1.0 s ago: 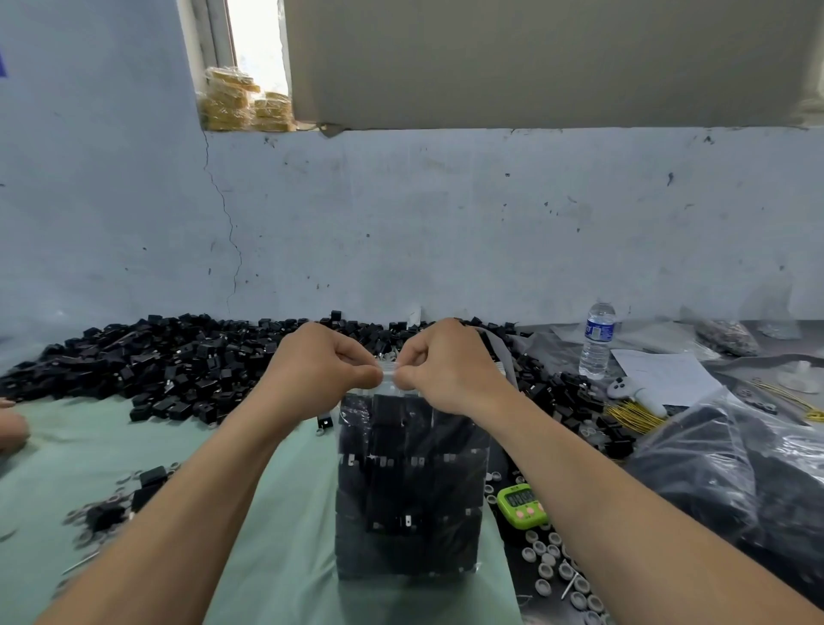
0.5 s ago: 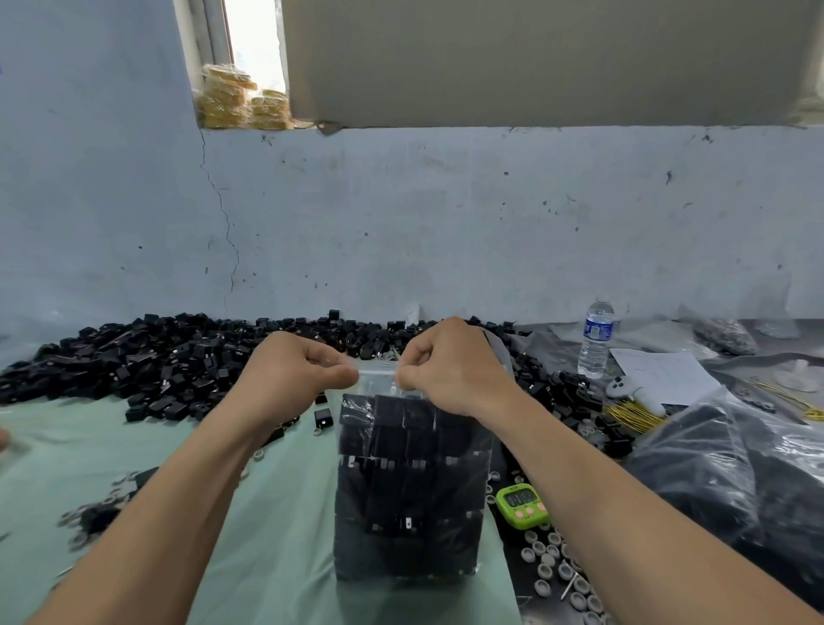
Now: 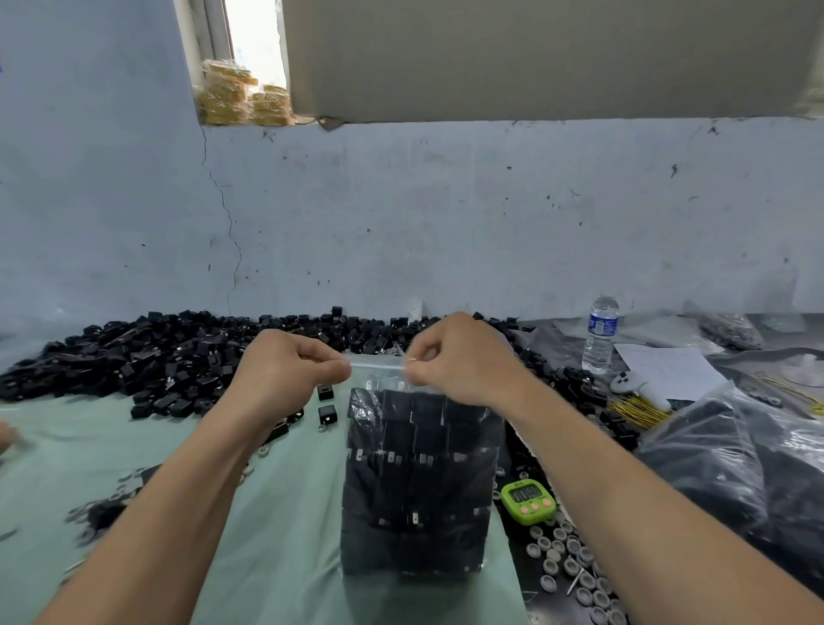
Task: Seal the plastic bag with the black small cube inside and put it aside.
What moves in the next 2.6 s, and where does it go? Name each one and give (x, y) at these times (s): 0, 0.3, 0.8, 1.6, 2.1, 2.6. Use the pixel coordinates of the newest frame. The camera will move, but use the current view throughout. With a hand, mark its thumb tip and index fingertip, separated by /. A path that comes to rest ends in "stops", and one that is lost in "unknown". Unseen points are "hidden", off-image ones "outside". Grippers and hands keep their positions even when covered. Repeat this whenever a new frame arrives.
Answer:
clear zip bag of black cubes: (418, 470) (422, 468) (422, 459) (424, 483) (798, 442) outside
left hand: (350, 365)/(345, 370) (375, 386)/(371, 376) (399, 461)/(396, 458) (412, 472)/(403, 450) (763, 408)/(702, 368) (728, 475)/(694, 433)
right hand: (406, 376)/(405, 379) (434, 373)/(437, 374) (443, 476)/(438, 456) (452, 440)/(446, 439) outside outside

